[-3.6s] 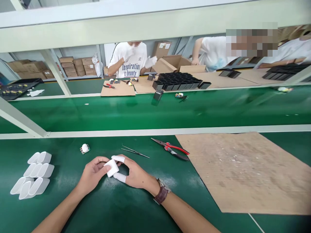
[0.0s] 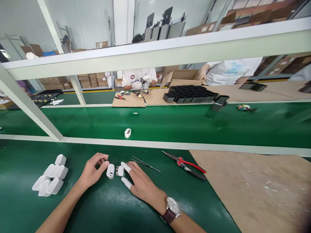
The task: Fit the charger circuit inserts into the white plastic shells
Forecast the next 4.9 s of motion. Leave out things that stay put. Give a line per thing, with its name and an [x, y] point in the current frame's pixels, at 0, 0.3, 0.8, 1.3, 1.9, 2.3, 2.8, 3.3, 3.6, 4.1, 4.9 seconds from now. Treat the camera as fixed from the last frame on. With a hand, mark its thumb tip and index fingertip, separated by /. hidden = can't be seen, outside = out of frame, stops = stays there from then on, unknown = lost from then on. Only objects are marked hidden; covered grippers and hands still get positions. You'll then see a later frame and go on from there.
white plastic shell: [111, 171] [110, 170] [109, 169] [112, 174] [112, 175] [112, 176] [114, 177] [116, 177] [118, 177] [120, 180] [120, 180]
charger circuit insert: [120, 171] [121, 170] [123, 170] [118, 176] [117, 176] [117, 176] [118, 178] [118, 177] [119, 178] [121, 180] [121, 181]
metal tweezers: [146, 164] [146, 164] [146, 164] [146, 164] [146, 164] [146, 164] [146, 164] [146, 164] [140, 167] [128, 173] [126, 174]
left hand: [109, 164]/[111, 158] [109, 176]/[114, 160] [111, 175]/[112, 159] [113, 179]/[115, 160] [113, 180]/[117, 162] [114, 181]/[117, 162] [116, 184]/[117, 162] [116, 184]/[117, 162] [115, 183]/[118, 164] [119, 188]/[122, 168] [119, 189]/[123, 172]
right hand: [125, 177]/[119, 164] [126, 174]/[119, 166] [128, 174]/[122, 165] [125, 182]/[118, 170] [124, 182]/[117, 170] [124, 182]/[118, 169] [123, 184]/[117, 170] [118, 185]/[113, 178] [131, 171]/[128, 161] [136, 173]/[129, 174] [137, 178]/[133, 184]

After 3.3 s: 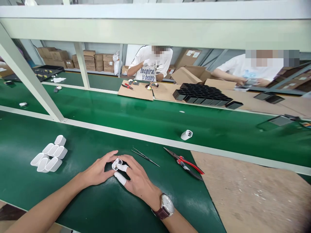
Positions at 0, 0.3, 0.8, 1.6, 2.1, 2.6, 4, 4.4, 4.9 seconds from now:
metal tweezers: [146, 157] [140, 159] [129, 163] [125, 163] [125, 164] [122, 163] [122, 163] [123, 163] [130, 154]
left hand: [115, 171]/[118, 151] [114, 170]/[120, 153] [118, 175]/[123, 157] [118, 176]/[124, 161] [115, 172]/[123, 156] [115, 171]/[122, 154] [115, 172]/[122, 154] [115, 172]/[122, 155] [117, 171]/[120, 166]
right hand: [118, 172]/[114, 165] [132, 161]/[131, 151] [137, 164]/[130, 164] [137, 168]/[133, 173] [136, 168]/[132, 174] [132, 169]/[128, 174] [133, 169]/[131, 177] [135, 167]/[131, 172] [138, 158]/[132, 157]

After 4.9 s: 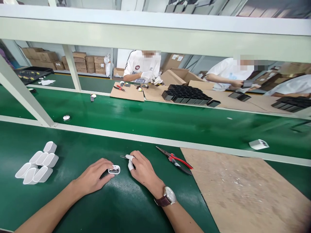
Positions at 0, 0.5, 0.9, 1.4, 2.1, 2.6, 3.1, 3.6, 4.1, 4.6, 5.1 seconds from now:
white plastic shell: [114, 170] [114, 167] [114, 167] [116, 169] [122, 160] [114, 121] [119, 124] stops
white plastic shell: [50, 148] [50, 148] [50, 148] [50, 148] [50, 148] [50, 148] [50, 148] [50, 148] [49, 146] [107, 152] [109, 157]
charger circuit insert: [67, 118] [67, 118] [67, 118] [67, 118] [67, 118] [67, 118] [124, 125] [137, 171] [131, 183] [118, 176] [120, 158]
metal tweezers: [124, 157] [121, 164] [122, 164] [127, 154] [143, 155] stops
left hand: [112, 175]/[115, 169] [111, 172]/[113, 165] [111, 172]/[113, 165] [110, 175]/[116, 173] [102, 149]/[103, 150] [98, 121]/[94, 118] [113, 124]/[112, 118] [113, 165]/[115, 149] [53, 142]/[52, 139] [113, 159]/[112, 149] [113, 164]/[112, 147]
right hand: [132, 160]/[126, 158] [130, 170]/[126, 172] [131, 171]/[128, 175] [135, 158]/[130, 157] [124, 168]/[119, 166] [122, 168]/[119, 168] [134, 156]/[129, 150] [133, 167]/[120, 156] [123, 167]/[118, 158] [123, 166]/[119, 155] [125, 167]/[120, 155]

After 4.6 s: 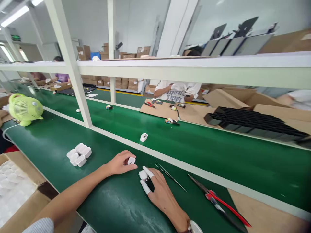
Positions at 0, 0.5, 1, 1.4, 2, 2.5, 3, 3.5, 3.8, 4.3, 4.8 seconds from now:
white plastic shell: [131, 161] [132, 165] [133, 166] [134, 169] [134, 172] [138, 174] [134, 174] [135, 175] [135, 175] [137, 176] [139, 177]
charger circuit insert: [143, 175] [145, 169] [143, 170] [143, 169] [140, 171] [140, 173] [139, 174] [140, 175] stops
left hand: [136, 168]/[136, 160] [135, 173]/[136, 158] [133, 174]/[136, 158] [133, 175]/[137, 158] [135, 177]/[138, 159] [137, 180]/[143, 162] [137, 180]/[140, 161] stops
right hand: [145, 180]/[143, 167] [147, 182]/[144, 167] [148, 183]/[143, 167] [148, 180]/[144, 169] [145, 182]/[143, 165] [146, 183]/[142, 166] [145, 183]/[142, 166] [145, 183]/[141, 166] [146, 185]/[142, 168] [143, 182]/[141, 171] [142, 181]/[139, 173]

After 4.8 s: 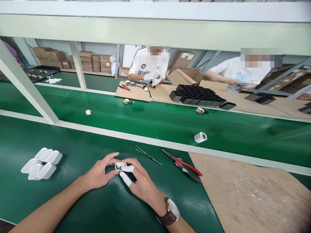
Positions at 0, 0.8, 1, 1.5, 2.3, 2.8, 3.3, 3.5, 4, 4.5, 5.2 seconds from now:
charger circuit insert: [89, 112] [89, 112] [89, 112] [89, 112] [122, 129] [111, 137] [102, 145] stops
metal tweezers: [149, 156] [149, 156] [149, 156] [139, 148] [139, 150] [136, 150] [127, 164] [128, 164] [126, 164] [124, 167] [125, 164]
left hand: [117, 172]/[120, 153] [117, 173]/[120, 154] [117, 173]/[120, 154] [116, 160]/[116, 148] [125, 131]/[123, 122] [114, 166]/[111, 145] [116, 171]/[119, 154] [117, 171]/[120, 155] [118, 171]/[120, 156] [118, 173]/[122, 158] [118, 171]/[121, 155]
right hand: [123, 172]/[119, 166] [124, 174]/[119, 167] [123, 173]/[122, 163] [143, 153]/[141, 146] [144, 155]/[140, 151] [141, 156]/[138, 151] [137, 170]/[131, 170] [137, 170]/[133, 174] [137, 174]/[132, 178] [133, 173]/[127, 177] [134, 171]/[129, 173]

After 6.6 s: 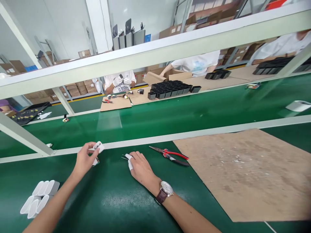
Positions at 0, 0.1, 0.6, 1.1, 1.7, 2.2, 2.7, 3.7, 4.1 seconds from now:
white plastic shell: [99, 147] [93, 137] [85, 140] stops
charger circuit insert: [96, 161] [96, 161] [96, 161] [96, 161] [110, 175] [116, 174] [115, 178] [116, 174] [113, 173]
charger circuit insert: [49, 145] [49, 145] [49, 145] [49, 145] [72, 142] [83, 145] [89, 167] stops
white plastic shell: [52, 188] [52, 188] [52, 188] [52, 188] [52, 188] [52, 188] [52, 188] [105, 178] [106, 175]
metal tweezers: [124, 157] [125, 156] [130, 159] [135, 163] stops
left hand: [98, 148]/[96, 145] [93, 140]/[91, 137] [71, 139]/[67, 137] [58, 164]/[58, 157] [78, 143]/[76, 139] [87, 146]/[85, 140] [60, 171]/[58, 171] [105, 182]/[103, 166] [107, 181]/[105, 162]
right hand: [133, 162]/[127, 158] [134, 162]/[128, 157] [128, 163]/[123, 160] [100, 169]/[96, 158] [113, 181]/[104, 171] [115, 181]/[110, 170] [121, 178]/[115, 173] [123, 178]/[116, 170] [120, 175]/[113, 167]

